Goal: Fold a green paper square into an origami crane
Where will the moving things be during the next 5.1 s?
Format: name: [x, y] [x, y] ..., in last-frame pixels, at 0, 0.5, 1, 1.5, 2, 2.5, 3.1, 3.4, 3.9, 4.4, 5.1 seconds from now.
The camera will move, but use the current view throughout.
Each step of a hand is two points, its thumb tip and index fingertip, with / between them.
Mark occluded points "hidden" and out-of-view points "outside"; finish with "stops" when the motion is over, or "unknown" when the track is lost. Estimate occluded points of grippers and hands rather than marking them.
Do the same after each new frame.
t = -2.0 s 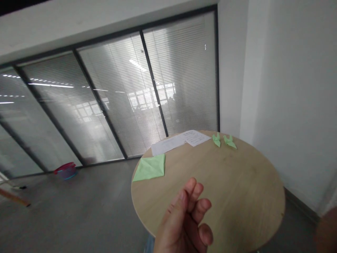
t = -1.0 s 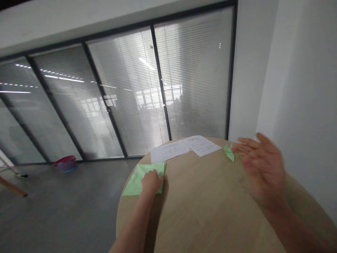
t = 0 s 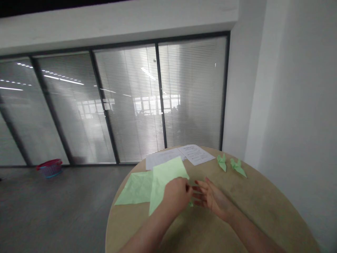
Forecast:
green paper square: [167, 179] [198, 188] [196, 193] [197, 188] [197, 200] [201, 207] [199, 208] [200, 205] [199, 203] [196, 203] [199, 214]
left hand: [186, 187]/[187, 192] [184, 181]/[183, 173] [184, 180]/[185, 187] [181, 185]/[183, 183] [175, 180]/[175, 174] [188, 198]/[189, 195] [191, 197]/[186, 185] [188, 194]/[182, 183] [181, 187]/[179, 187] [178, 189]/[180, 189] [182, 205]/[186, 199]
right hand: [204, 179]/[195, 183] [206, 186]/[203, 184] [206, 190]/[202, 186] [211, 191]/[206, 184] [215, 191]/[211, 190] [204, 192]/[199, 184] [204, 196]/[202, 185] [209, 191]/[207, 182] [209, 188]/[208, 181] [210, 187]/[208, 183] [210, 198]/[207, 188]

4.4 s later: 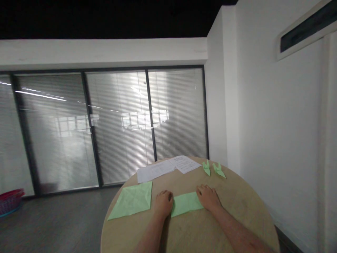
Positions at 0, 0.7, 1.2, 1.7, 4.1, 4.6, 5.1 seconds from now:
green paper square: [186, 203] [189, 212] stops
left hand: [171, 197]/[172, 197] [175, 210]/[178, 205] unknown
right hand: [199, 191]/[197, 189] [199, 201]/[196, 193] stops

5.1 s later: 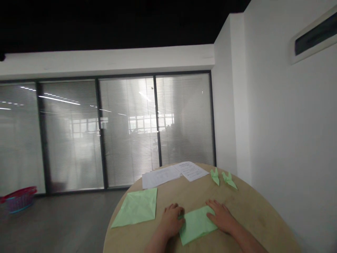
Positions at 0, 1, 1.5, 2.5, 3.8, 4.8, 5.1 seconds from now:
green paper square: [196, 223] [197, 224] [196, 223] [197, 221] [196, 218] [192, 226] [194, 217]
left hand: [182, 223]/[185, 216] [181, 208]/[181, 210] [182, 210]/[184, 211] [188, 224]/[187, 215] [188, 224]/[185, 215] [185, 212]/[184, 217] [186, 204]/[185, 210]
right hand: [210, 215]/[207, 204] [209, 215]/[207, 204] [208, 212]/[209, 203] [209, 211]/[209, 206] [207, 215]/[207, 205] [206, 211]/[203, 202] [204, 204]/[201, 193]

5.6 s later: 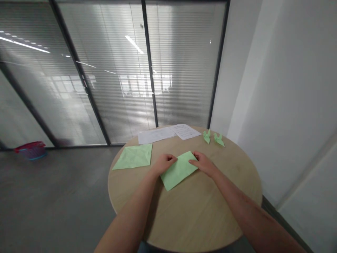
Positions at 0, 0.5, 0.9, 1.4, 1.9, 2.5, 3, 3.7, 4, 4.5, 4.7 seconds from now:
green paper square: [179, 170] [178, 169] [177, 171] [177, 164] [188, 151] [181, 154] [178, 160] [180, 162] [179, 163] [179, 168] [179, 167]
left hand: [176, 159]/[176, 164] [177, 159]/[178, 159] [178, 158]/[178, 157] [175, 153]/[175, 151] [170, 147]/[172, 152] [178, 154]/[177, 158] [175, 152]/[177, 156] [176, 153]/[176, 158] [176, 154]/[176, 156] [177, 157]/[178, 151] [176, 160]/[176, 150]
right hand: [189, 161]/[187, 157] [191, 162]/[188, 157] [193, 162]/[189, 161] [188, 157]/[187, 152] [191, 154]/[189, 154] [195, 150]/[195, 144] [190, 157]/[187, 154] [195, 153]/[190, 154] [199, 147]/[191, 147] [185, 165]/[184, 166] [186, 164]/[183, 159]

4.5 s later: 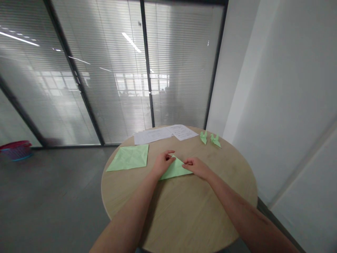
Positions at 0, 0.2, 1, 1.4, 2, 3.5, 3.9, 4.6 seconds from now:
left hand: [174, 158]/[175, 152] [173, 160]/[173, 150] [171, 166]/[177, 162] [170, 167]/[172, 168] [172, 167]/[179, 164] [161, 166]/[160, 166] [173, 166]/[175, 165] [175, 166]/[179, 162]
right hand: [182, 166]/[181, 167] [183, 165]/[180, 160] [185, 168]/[179, 163] [181, 168]/[179, 164] [183, 167]/[180, 161] [183, 167]/[181, 160] [181, 167]/[183, 163] [189, 165]/[189, 167]

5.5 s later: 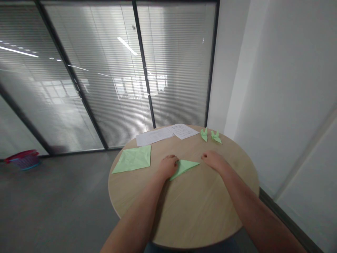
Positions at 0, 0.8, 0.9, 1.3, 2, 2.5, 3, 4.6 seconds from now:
green paper square: [184, 167] [185, 166] [184, 165] [184, 167] [184, 165] [184, 164] [177, 154] [184, 159]
left hand: [176, 164]/[179, 161] [181, 172]/[185, 164] [180, 172]/[184, 164] [179, 172]/[183, 162] [176, 166]/[182, 162] [176, 165]/[182, 162] [171, 156]/[174, 148] [180, 156]/[179, 159]
right hand: [204, 158]/[203, 161] [192, 165]/[187, 163] [192, 165]/[187, 163] [190, 164]/[186, 164] [191, 163]/[186, 163] [190, 163]/[184, 161] [184, 156]/[187, 145] [191, 155]/[187, 148]

